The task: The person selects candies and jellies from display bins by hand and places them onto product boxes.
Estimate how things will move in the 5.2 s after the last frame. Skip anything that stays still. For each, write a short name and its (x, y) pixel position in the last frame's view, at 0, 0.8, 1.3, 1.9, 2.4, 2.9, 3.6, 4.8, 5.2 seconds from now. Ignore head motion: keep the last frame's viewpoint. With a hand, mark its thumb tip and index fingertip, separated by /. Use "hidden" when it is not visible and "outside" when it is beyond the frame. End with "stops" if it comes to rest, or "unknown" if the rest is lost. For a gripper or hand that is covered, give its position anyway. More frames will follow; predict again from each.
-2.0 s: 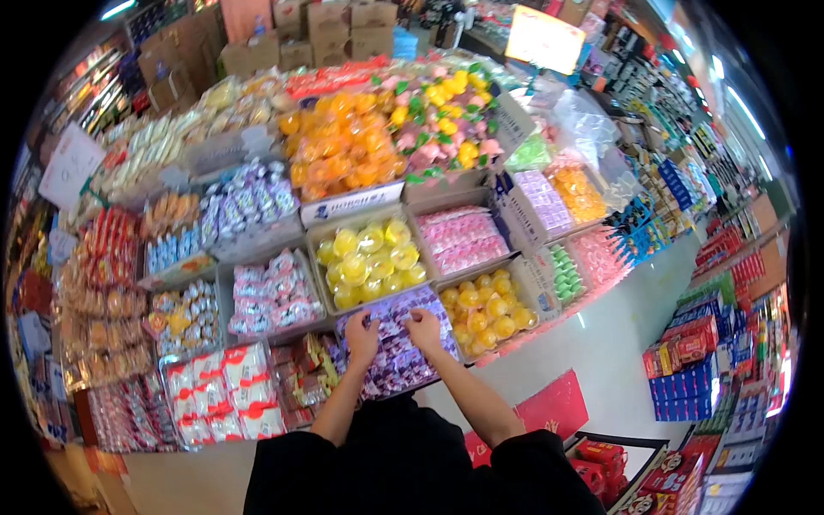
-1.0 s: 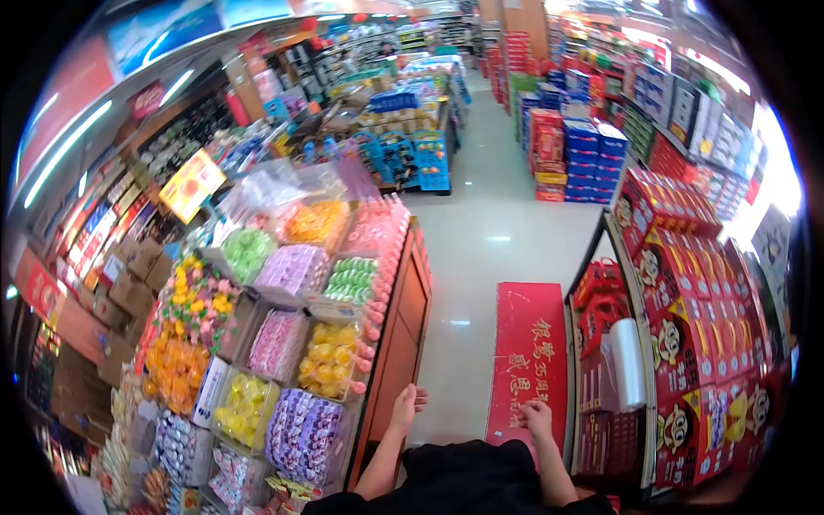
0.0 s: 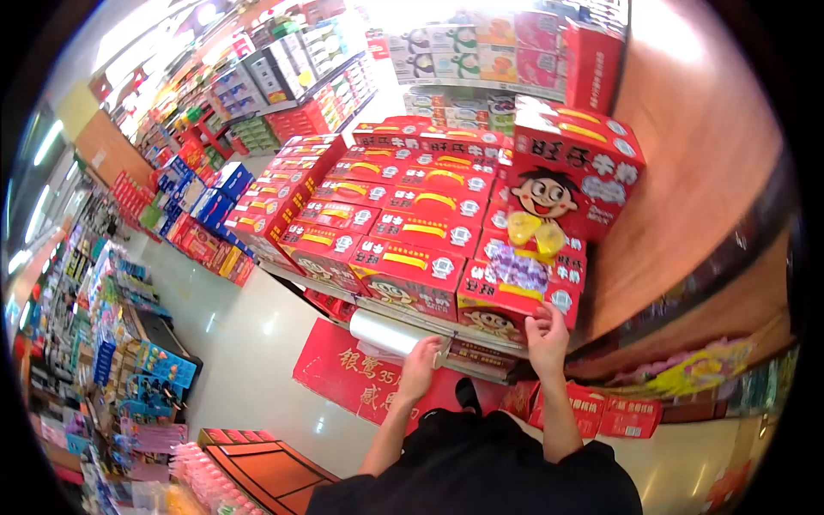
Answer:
purple wrapped candies: (525, 279) (511, 264) (506, 270) (498, 315) (402, 432) outside outside hidden hidden
left hand: (433, 345)/(439, 338) (504, 272)/(496, 250) (493, 280)/(484, 259) (490, 326)/(481, 319) (403, 447)/(393, 443) outside outside outside (374, 501)/(370, 497)
right hand: (531, 320)/(544, 305) (512, 268)/(518, 260) (512, 278)/(511, 257) (502, 316)/(500, 304) (406, 428)/(398, 416) outside outside outside (366, 506)/(363, 497)

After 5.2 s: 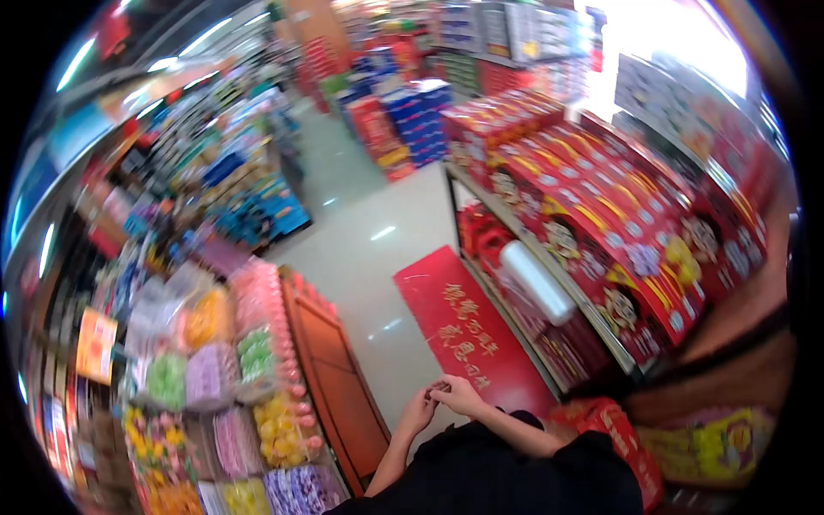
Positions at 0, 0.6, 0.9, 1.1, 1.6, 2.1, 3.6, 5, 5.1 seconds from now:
purple wrapped candies: (648, 264) (648, 264) (648, 264) (648, 264) (651, 262) (643, 280) (336, 469) hidden hidden
left hand: (437, 396)/(432, 392) (552, 341)/(555, 336) (615, 292)/(619, 284) (639, 263)/(644, 253) (640, 265)/(651, 248) (639, 281)/(637, 268) (332, 477)/(332, 476) (335, 455)/(337, 454) (352, 441)/(354, 438)
right hand: (433, 393)/(434, 385) (555, 337)/(557, 332) (616, 299)/(622, 293) (645, 275)/(658, 272) (655, 269)/(661, 268) (652, 281)/(652, 276) (335, 466)/(342, 460) (331, 458)/(336, 454) (350, 445)/(354, 441)

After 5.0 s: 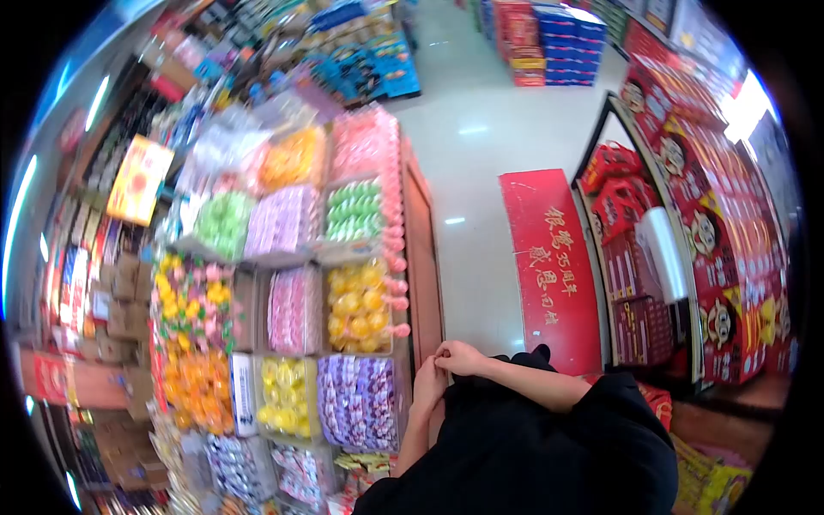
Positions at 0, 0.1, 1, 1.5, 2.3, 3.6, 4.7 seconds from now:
purple wrapped candies: (752, 292) (752, 292) (752, 292) (752, 294) (709, 255) (391, 389) hidden
left hand: (442, 360)/(440, 357) (474, 349)/(471, 345) (677, 326)/(680, 315) (753, 292)/(757, 281) (712, 259)/(710, 252) (387, 392)/(386, 393) (408, 373)/(414, 372)
right hand: (436, 362)/(439, 358) (469, 353)/(471, 348) (697, 313)/(696, 312) (755, 299)/(754, 304) (713, 263)/(709, 262) (389, 384)/(387, 381) (452, 365)/(452, 358)

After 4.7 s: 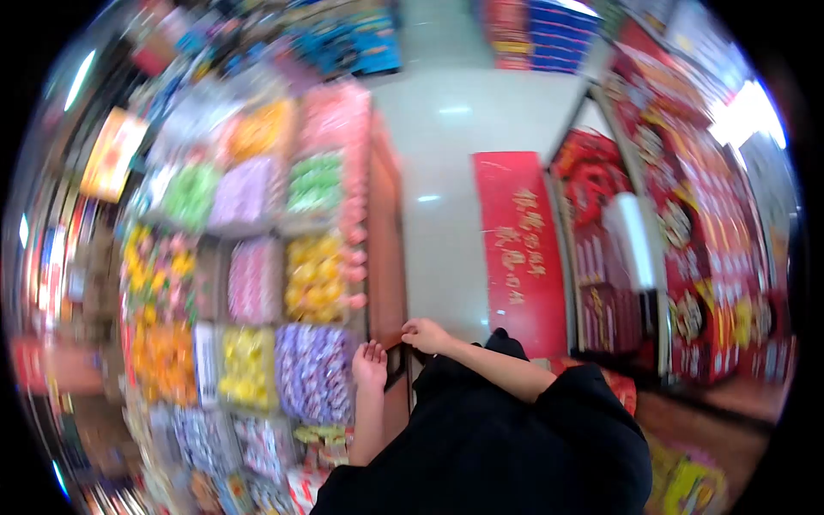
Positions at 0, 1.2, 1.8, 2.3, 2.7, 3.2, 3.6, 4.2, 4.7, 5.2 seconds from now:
yellow jelly cup: (746, 335) (746, 335) (748, 336) (747, 328) (664, 293) (509, 287) (322, 340) (218, 367) hidden hidden
left hand: (360, 344)/(366, 344) (739, 338)/(740, 331) (738, 338)/(748, 323) (734, 333)/(750, 320) (659, 317)/(666, 295) (526, 323)/(508, 310) (344, 353)/(324, 359) (226, 367)/(214, 364) (213, 359)/(205, 357) (385, 304)/(376, 279)
right hand: (403, 337)/(404, 330) (740, 342)/(742, 349) (744, 335)/(748, 346) (739, 333)/(748, 333) (663, 305)/(667, 290) (522, 291)/(520, 280) (338, 341)/(336, 329) (228, 362)/(233, 362) (234, 356)/(243, 352) (354, 278)/(359, 283)

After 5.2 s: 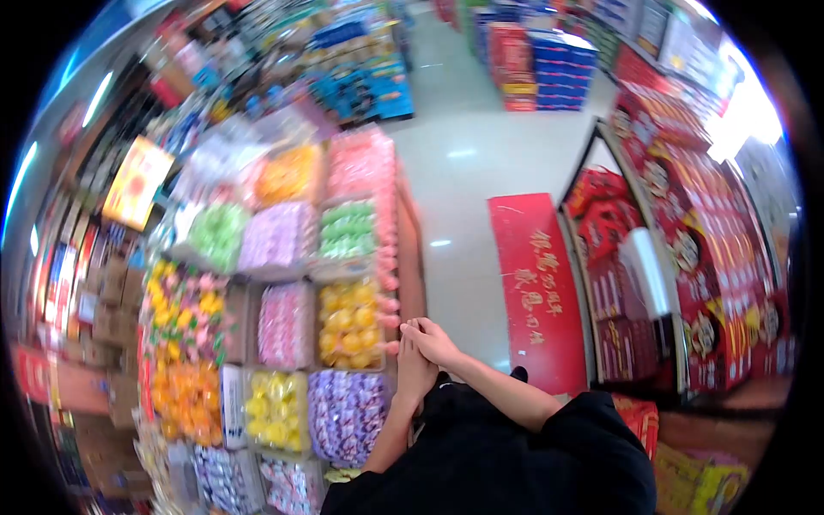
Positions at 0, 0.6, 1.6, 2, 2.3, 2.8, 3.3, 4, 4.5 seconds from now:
yellow jelly cup: (753, 318) (753, 318) (753, 318) (756, 314) (744, 292) (641, 281) (521, 349) (312, 412) (257, 419)
left hand: (432, 349)/(423, 326) (637, 374)/(642, 355) (748, 316)/(755, 307) (754, 311)/(762, 296) (743, 296)/(749, 272) (653, 298)/(639, 272) (540, 362)/(510, 354) (321, 409)/(306, 411) (263, 415)/(254, 414)
right hand: (404, 325)/(406, 329) (648, 316)/(640, 314) (751, 320)/(755, 332) (750, 319)/(754, 325) (742, 304)/(750, 301) (652, 292)/(654, 278) (537, 352)/(535, 346) (319, 406)/(319, 408) (258, 417)/(261, 419)

